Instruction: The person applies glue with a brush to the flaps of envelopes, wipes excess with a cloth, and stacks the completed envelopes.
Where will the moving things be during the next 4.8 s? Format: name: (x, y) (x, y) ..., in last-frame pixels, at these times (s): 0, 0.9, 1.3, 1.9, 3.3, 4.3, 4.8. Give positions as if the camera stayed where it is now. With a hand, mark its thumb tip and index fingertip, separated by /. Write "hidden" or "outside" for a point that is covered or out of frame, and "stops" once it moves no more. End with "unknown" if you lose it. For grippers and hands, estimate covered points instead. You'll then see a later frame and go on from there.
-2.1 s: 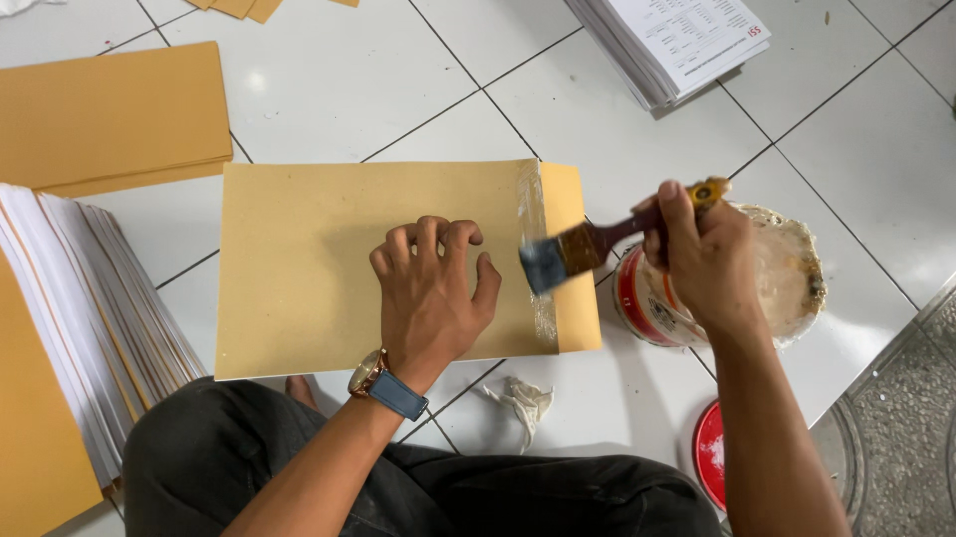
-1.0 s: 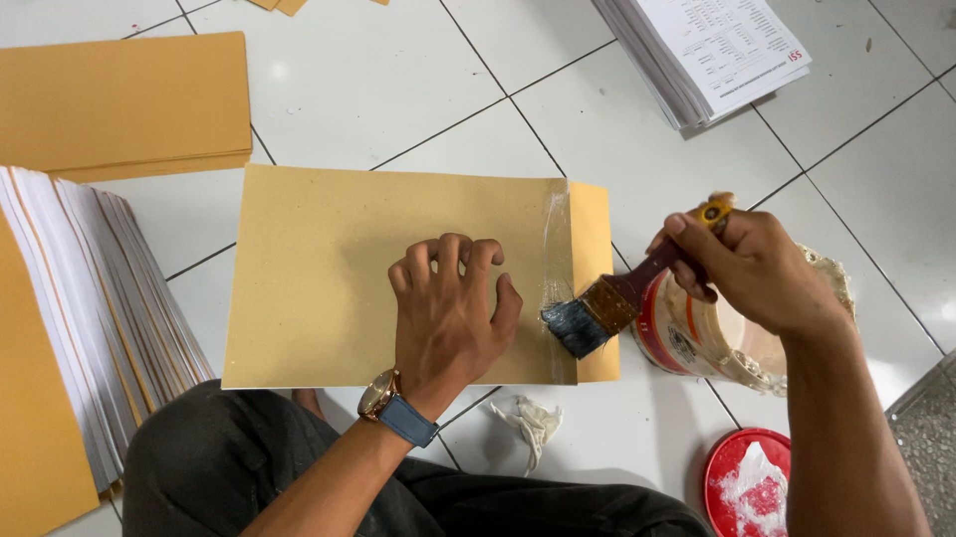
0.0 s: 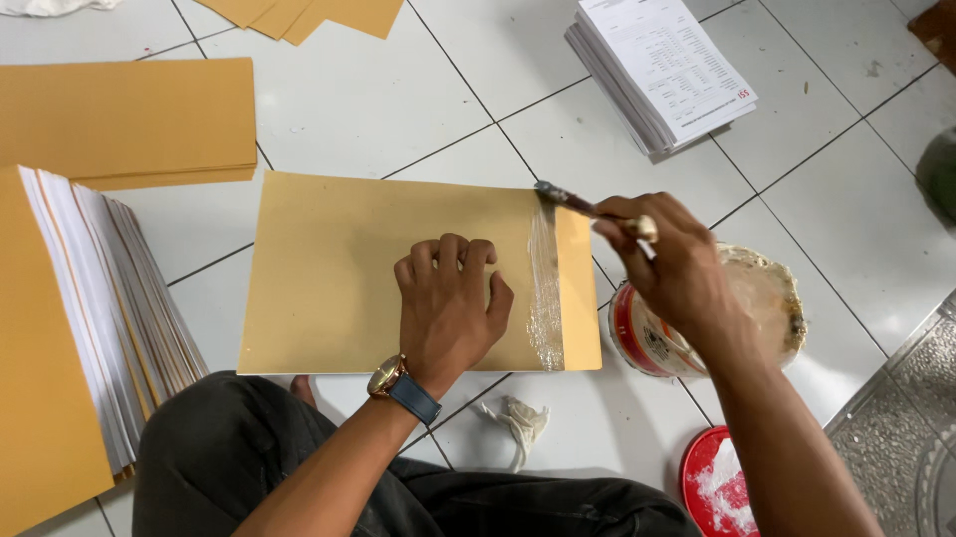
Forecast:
paintbrush with dark red handle: (592, 210) (699, 516) (705, 512) stops
small white wiping cloth: (518, 422) (518, 422) (518, 422) (518, 422) (558, 290) (545, 196) (547, 193)
large manila envelope: (423, 277) (423, 277) (423, 277) (424, 273) (404, 275) stops
left hand: (490, 277)/(487, 263) (487, 282)/(481, 268) (494, 280)/(489, 265) (499, 281)/(513, 262) (508, 296)/(520, 296) stops
right hand: (606, 234)/(602, 219) outside (602, 403)/(579, 387) (588, 338)/(575, 342) (556, 300)/(565, 297) (547, 202)/(558, 208) (548, 201)/(555, 207)

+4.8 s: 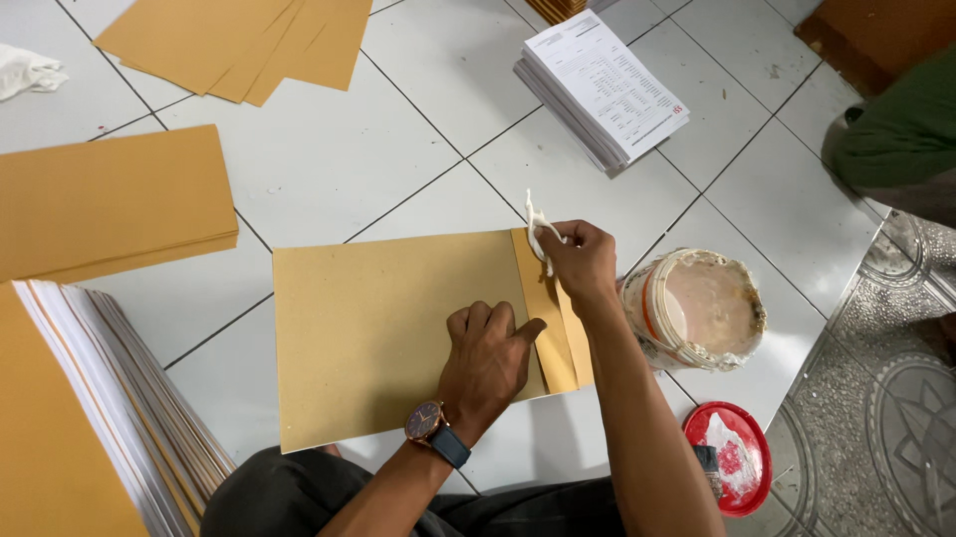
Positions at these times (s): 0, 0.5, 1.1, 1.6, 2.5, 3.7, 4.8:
small white wiping cloth: (539, 234) (544, 267) (519, 230) (510, 233) (542, 379) (512, 228) (563, 347)
left hand: (520, 337)/(535, 331) (512, 331)/(503, 284) (506, 333)/(501, 282) (505, 333)/(496, 283) (492, 334)/(494, 286) stops
right hand: (538, 239)/(544, 243) (544, 274)/(553, 278) (516, 240)/(524, 236) (508, 240)/(520, 236) (538, 384)/(543, 366) (505, 223)/(514, 223) (557, 336)/(565, 341)

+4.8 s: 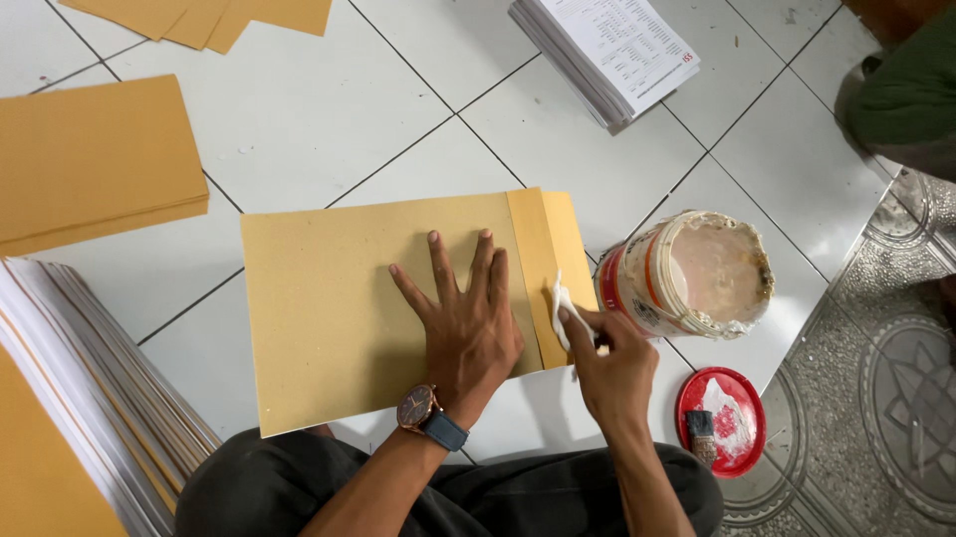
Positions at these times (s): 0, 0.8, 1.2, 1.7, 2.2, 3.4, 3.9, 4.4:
paintbrush with dark red handle: (705, 453) (705, 453) (705, 453) (710, 475) (745, 471) (647, 403) (762, 431) (716, 426)
small white wiping cloth: (565, 316) (568, 372) (533, 410) stops
left hand: (490, 301)/(497, 252) (496, 304)/(504, 262) (543, 359)/(556, 335) (569, 350)/(550, 341) (577, 348)/(551, 346) (522, 289)/(546, 298) (563, 341)/(541, 267) (569, 369)/(533, 232)
right hand: (561, 307)/(569, 312) (566, 381)/(603, 336) (589, 451)/(593, 425) (692, 534)/(697, 512) (793, 517)/(776, 508) (718, 470)/(696, 433) (856, 533)/(811, 480) (796, 500)/(746, 479)

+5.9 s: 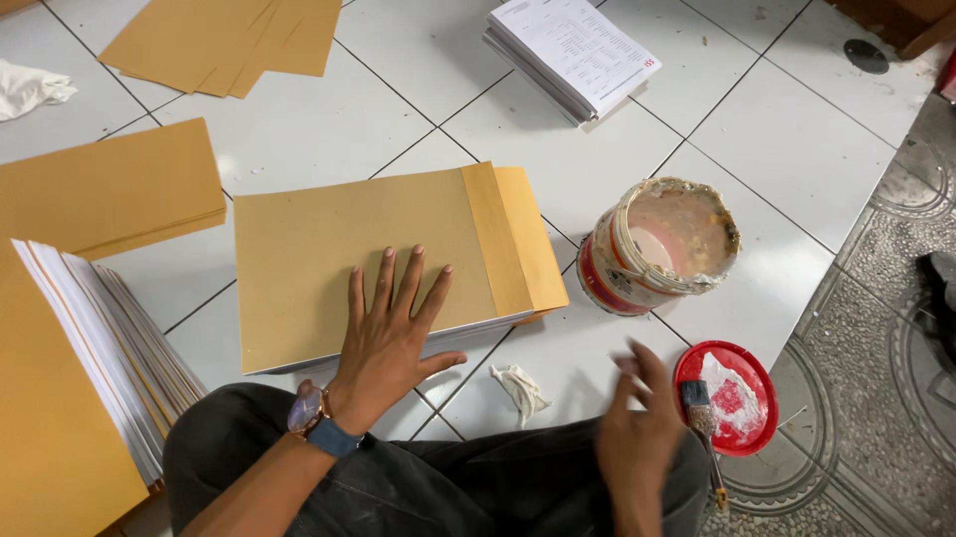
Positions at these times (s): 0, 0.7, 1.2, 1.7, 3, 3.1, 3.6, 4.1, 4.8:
small white wiping cloth: (520, 391) (520, 391) (520, 391) (507, 384) (456, 270) (441, 259) (465, 276) (391, 215) (486, 394)
large manila envelope: (379, 265) (384, 267) (338, 265) (285, 354) (318, 357) (322, 359) (319, 359) (325, 362) (346, 338)
left hand: (467, 357)/(450, 268) (464, 348)/(433, 270) (289, 263)/(331, 227) (259, 232)/(263, 185) (350, 254)/(335, 228) (352, 257)/(337, 230) (352, 252)/(337, 227) (355, 251)/(334, 221) (214, 307)/(195, 325)
right hand: (638, 375)/(639, 351) (507, 256)/(509, 230) (541, 344)/(526, 335) (516, 400)/(509, 404) (430, 261)/(443, 244) (415, 251)/(430, 235) (437, 265)/(450, 249) (376, 211)/(389, 197) (492, 405)/(481, 391)

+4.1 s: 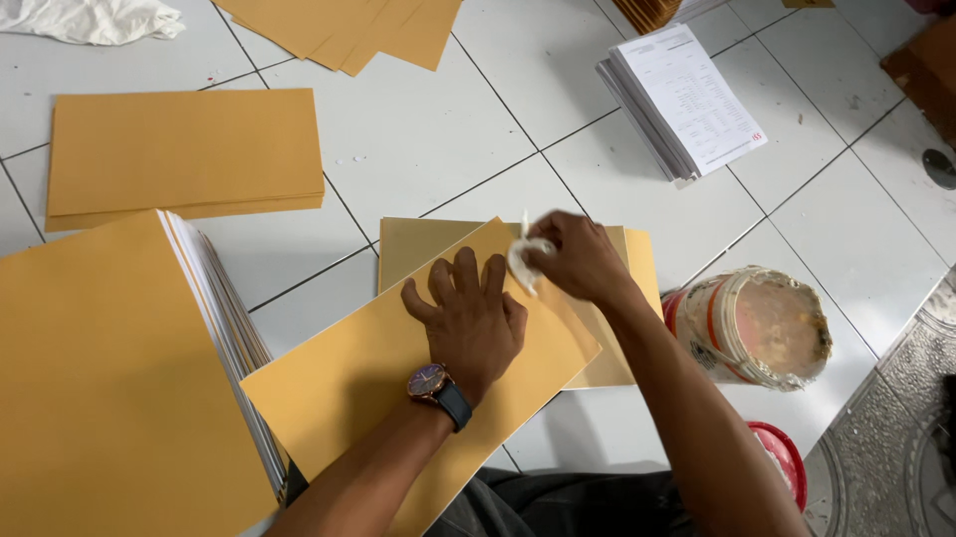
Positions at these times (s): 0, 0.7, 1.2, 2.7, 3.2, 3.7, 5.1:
paintbrush with dark red handle: (767, 531) (767, 531) (767, 531) (767, 531) (767, 531) (780, 522) (919, 342)
small white wiping cloth: (526, 258) (555, 436) hidden (565, 440) stops
large manila envelope: (423, 380) (441, 354) (474, 372) (126, 394) stops
left hand: (500, 296)/(491, 265) (372, 332)/(338, 339) (377, 452)/(371, 404) outside (578, 334)/(590, 314) (609, 318)/(625, 299) (610, 314)/(620, 294)
right hand: (524, 258)/(532, 243) (567, 450)/(554, 432) (520, 438)/(510, 435) (372, 534)/(367, 493) outside outside outside/(905, 327)

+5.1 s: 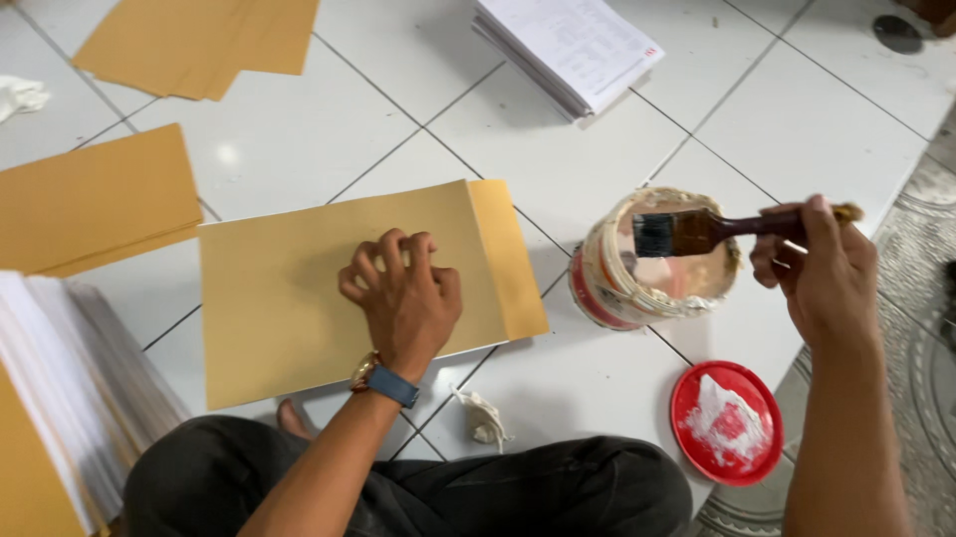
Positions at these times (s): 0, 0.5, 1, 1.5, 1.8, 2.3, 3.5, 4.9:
paintbrush with dark red handle: (735, 227) (580, 249) (558, 184) (484, 197) (529, 289) (504, 296) (466, 182) (554, 420)
left hand: (432, 277)/(431, 253) (429, 275)/(426, 257) (425, 272)/(424, 254) (428, 271)/(425, 253) (416, 277)/(416, 251) (410, 276)/(410, 243) (394, 283)/(405, 253) (395, 286)/(403, 256)
right hand: (814, 198)/(766, 215) (636, 223)/(609, 240) (584, 159)/(565, 181) (490, 197)/(492, 200) (546, 272)/(531, 263) (525, 283)/(514, 278) (481, 199)/(472, 183) (593, 426)/(576, 400)

